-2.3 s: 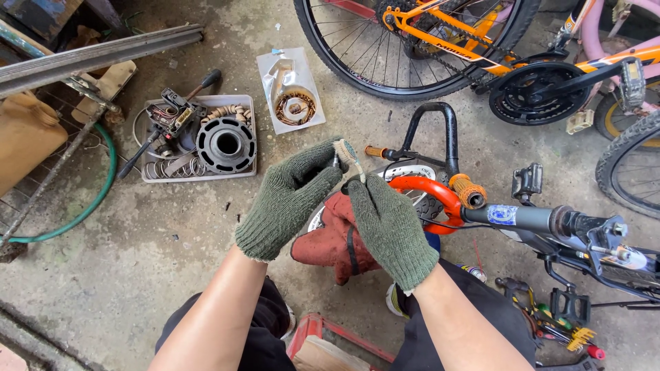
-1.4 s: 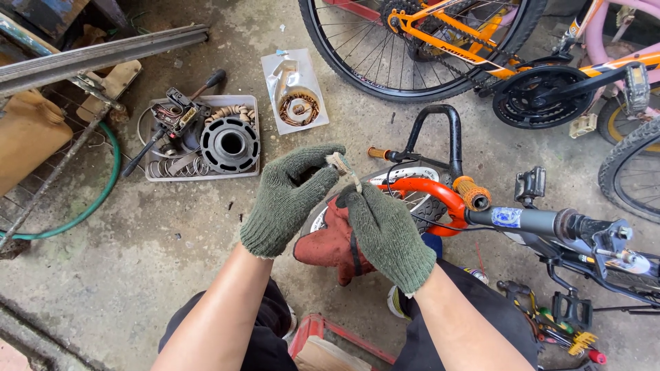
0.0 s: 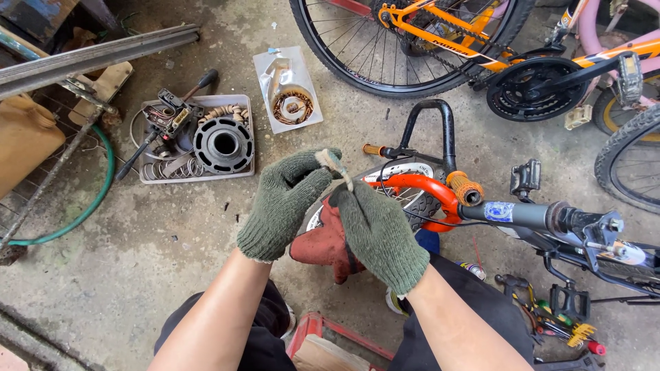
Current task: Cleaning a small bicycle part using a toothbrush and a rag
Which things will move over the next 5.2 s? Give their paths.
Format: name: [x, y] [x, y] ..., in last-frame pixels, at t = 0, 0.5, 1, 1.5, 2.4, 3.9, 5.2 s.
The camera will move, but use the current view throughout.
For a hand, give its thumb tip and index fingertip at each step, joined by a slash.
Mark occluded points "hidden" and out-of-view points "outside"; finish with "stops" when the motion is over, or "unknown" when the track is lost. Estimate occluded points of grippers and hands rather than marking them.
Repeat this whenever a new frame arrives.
small metal bicycle part: [328, 168] [323, 165] [323, 166] [318, 155] [323, 164] [327, 169] [318, 165]
left hand: [333, 175]/[338, 163] [329, 169]/[335, 159] [326, 170]/[331, 158] [328, 167]/[321, 144] [330, 191]/[318, 146] [324, 170]/[332, 154] [320, 166]/[317, 147]
right hand: [341, 213]/[339, 195] [344, 216]/[337, 195] [342, 215]/[337, 193] [343, 221]/[337, 196] [353, 224]/[347, 198] [366, 219]/[358, 195] [355, 218]/[337, 198]

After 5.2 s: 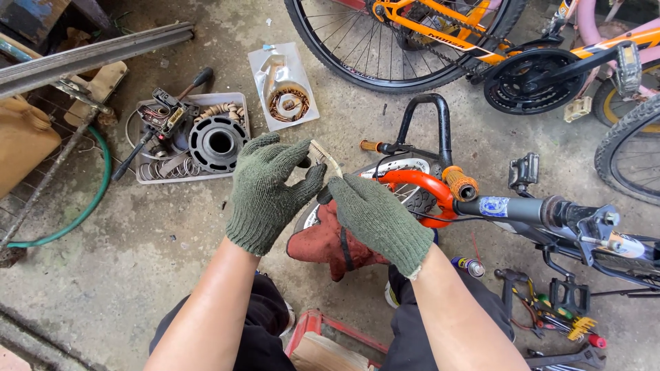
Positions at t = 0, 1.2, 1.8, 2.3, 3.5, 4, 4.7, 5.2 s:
old toothbrush: [332, 163] [327, 153] [320, 155] [318, 148] [319, 157] [326, 160] [321, 159] [316, 156]
small metal bicycle part: [313, 162] [312, 155] [289, 142] [305, 151] [297, 151] stops
left hand: [316, 163]/[312, 144] [308, 152]/[309, 143] [287, 149]/[297, 140] [310, 157]/[311, 147] [301, 158]/[305, 147] [305, 161]/[307, 148] [303, 163]/[302, 148] [298, 163]/[295, 148]
right hand: [353, 214]/[335, 194] [329, 194]/[320, 181] [317, 190]/[318, 180] [312, 178]/[317, 176] [329, 202]/[320, 178] [314, 208]/[328, 187] [325, 205]/[322, 179] [316, 196]/[312, 184]

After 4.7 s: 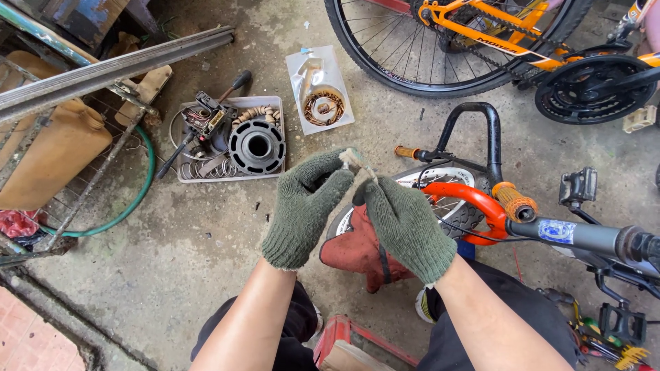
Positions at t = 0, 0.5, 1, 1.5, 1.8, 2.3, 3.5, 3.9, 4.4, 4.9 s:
left hand: [350, 172]/[349, 156] [344, 172]/[340, 155] [349, 170]/[345, 156] [357, 177]/[353, 163] [352, 178]/[347, 166] [347, 167]/[350, 162] [349, 165]/[347, 160] [354, 164]/[351, 164] [348, 159]/[344, 156] [348, 155]/[345, 153]
right hand: [366, 213]/[364, 187] [358, 204]/[354, 191] [352, 207]/[359, 196] [367, 200]/[360, 191] [367, 200]/[359, 189] [363, 195]/[356, 196] [365, 211]/[361, 194] [366, 209]/[367, 192] [377, 223]/[367, 190] [362, 224]/[353, 213]

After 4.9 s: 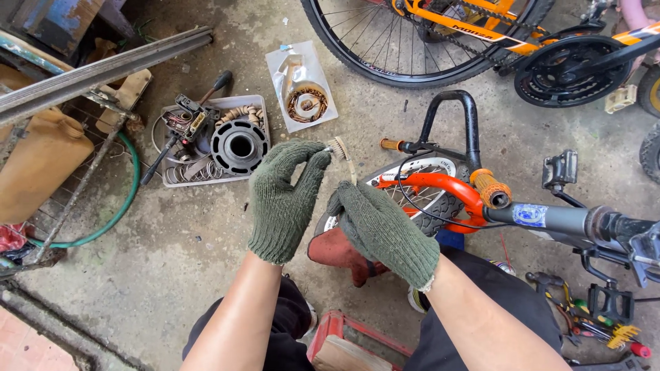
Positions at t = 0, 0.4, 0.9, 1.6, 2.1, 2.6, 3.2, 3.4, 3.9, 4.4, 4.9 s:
right hand: [347, 219]/[338, 208] [344, 215]/[335, 189] [345, 225]/[340, 201] [346, 215]/[339, 185] [342, 222]/[334, 196] [348, 207]/[339, 182] [347, 214]/[336, 186] [348, 218]/[337, 188] [346, 220]/[338, 187] [347, 245]/[339, 205] [334, 226]/[331, 204]

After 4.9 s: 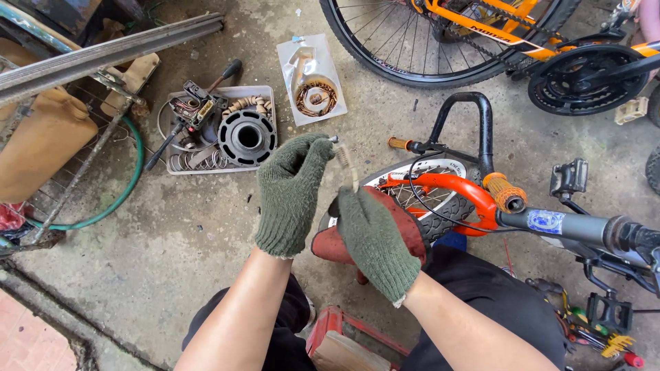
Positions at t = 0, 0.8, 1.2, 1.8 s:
old toothbrush: [351, 164] [360, 157] [374, 154] [457, 191]
small metal bicycle part: [333, 139] [343, 148] [364, 161] [404, 196]
left hand: [325, 143]/[329, 146] [336, 145]/[341, 149] [361, 153]/[362, 158] [384, 196]/[396, 189]
right hand: [340, 223]/[338, 201] [342, 211]/[338, 195] [352, 194]/[357, 180] [413, 217]/[424, 203]

